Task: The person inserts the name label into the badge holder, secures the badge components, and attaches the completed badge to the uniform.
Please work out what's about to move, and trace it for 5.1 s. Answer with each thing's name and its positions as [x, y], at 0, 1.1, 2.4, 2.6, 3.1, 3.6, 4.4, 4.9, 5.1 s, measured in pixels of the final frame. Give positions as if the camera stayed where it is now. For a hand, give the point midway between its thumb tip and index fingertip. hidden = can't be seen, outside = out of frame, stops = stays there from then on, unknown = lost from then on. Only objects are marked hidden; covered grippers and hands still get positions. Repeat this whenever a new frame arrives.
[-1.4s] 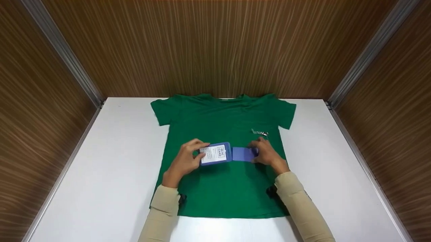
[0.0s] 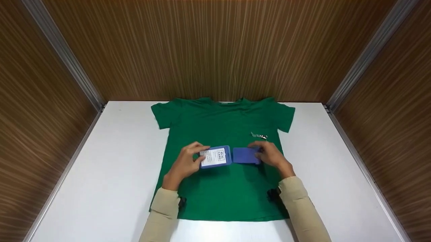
plain blue badge holder cover: [247, 155] [246, 153] [246, 151] [247, 150] [247, 148] [247, 146] [244, 148] [240, 151] [240, 151]
right hand: [256, 149] [255, 146] [256, 143] [257, 142] [257, 141] [258, 139] [254, 141] [250, 144] [249, 144]

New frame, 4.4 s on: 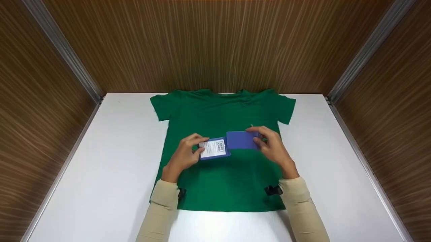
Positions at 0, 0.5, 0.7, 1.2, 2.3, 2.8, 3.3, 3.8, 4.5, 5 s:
plain blue badge holder cover: [243, 140] [239, 143] [239, 143] [240, 143] [238, 144] [235, 146] stops
right hand: [253, 133] [249, 136] [249, 136] [249, 136] [247, 137] stops

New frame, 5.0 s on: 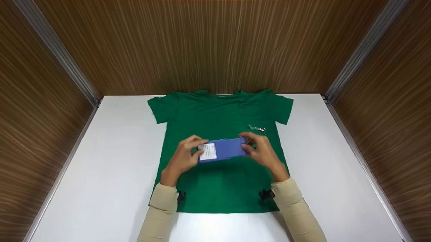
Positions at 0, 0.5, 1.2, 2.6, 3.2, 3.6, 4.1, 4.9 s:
right hand: [243, 139] [242, 139] [241, 140] [239, 141] [238, 141] stops

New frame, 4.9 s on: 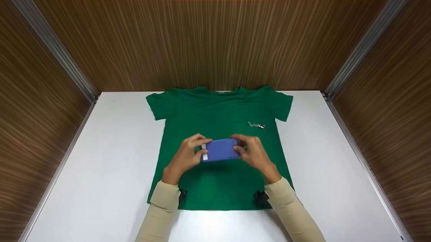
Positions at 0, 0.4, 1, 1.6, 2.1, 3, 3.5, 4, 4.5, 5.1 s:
blue badge holder frame with white name label: [205, 153] [205, 153] [207, 155] [209, 155] [209, 155] [220, 152] [221, 150] [222, 150] [220, 150] [217, 148]
left hand: [214, 144] [215, 144] [217, 145] [217, 144] [219, 145] [218, 145] [220, 144] [226, 150] [224, 150] [220, 149]
right hand: [235, 140] [234, 140] [235, 141] [236, 141] [236, 142] [235, 143] [234, 141] [233, 140] [231, 141] [248, 129]

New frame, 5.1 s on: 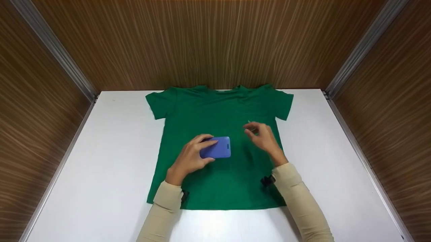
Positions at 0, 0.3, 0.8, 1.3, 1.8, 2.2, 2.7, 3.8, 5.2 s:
metal badge clip with clear strap: [251, 122] [251, 122] [256, 124] [254, 126] [254, 127] [251, 128] [248, 131] [244, 138] [235, 143]
right hand: [248, 128] [257, 121] [261, 121] [260, 124] [260, 124] [258, 125] [256, 128] [251, 134] [244, 141]

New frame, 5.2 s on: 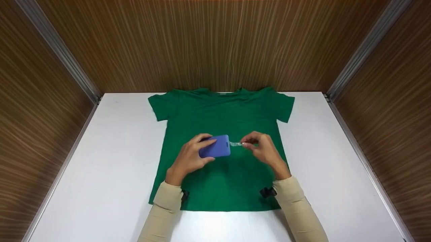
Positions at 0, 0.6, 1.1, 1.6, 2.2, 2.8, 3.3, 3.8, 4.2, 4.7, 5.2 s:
blue badge holder frame with white name label: [215, 147] [216, 146] [215, 146] [216, 147] [216, 147] [216, 147] [218, 149] [220, 153] [223, 154] [222, 157] [221, 162]
plain blue badge holder cover: [215, 147] [216, 146] [215, 146] [216, 147] [216, 147] [216, 147] [218, 149] [220, 153] [223, 154] [222, 157] [221, 162]
metal badge clip with clear strap: [238, 144] [237, 145] [237, 145] [237, 145] [236, 144] [233, 144] [231, 144] [229, 147] [228, 148] [227, 151] [225, 154]
right hand: [246, 142] [244, 144] [244, 143] [243, 143] [244, 142] [241, 142] [240, 143] [237, 145] [237, 146] [235, 148] [231, 152]

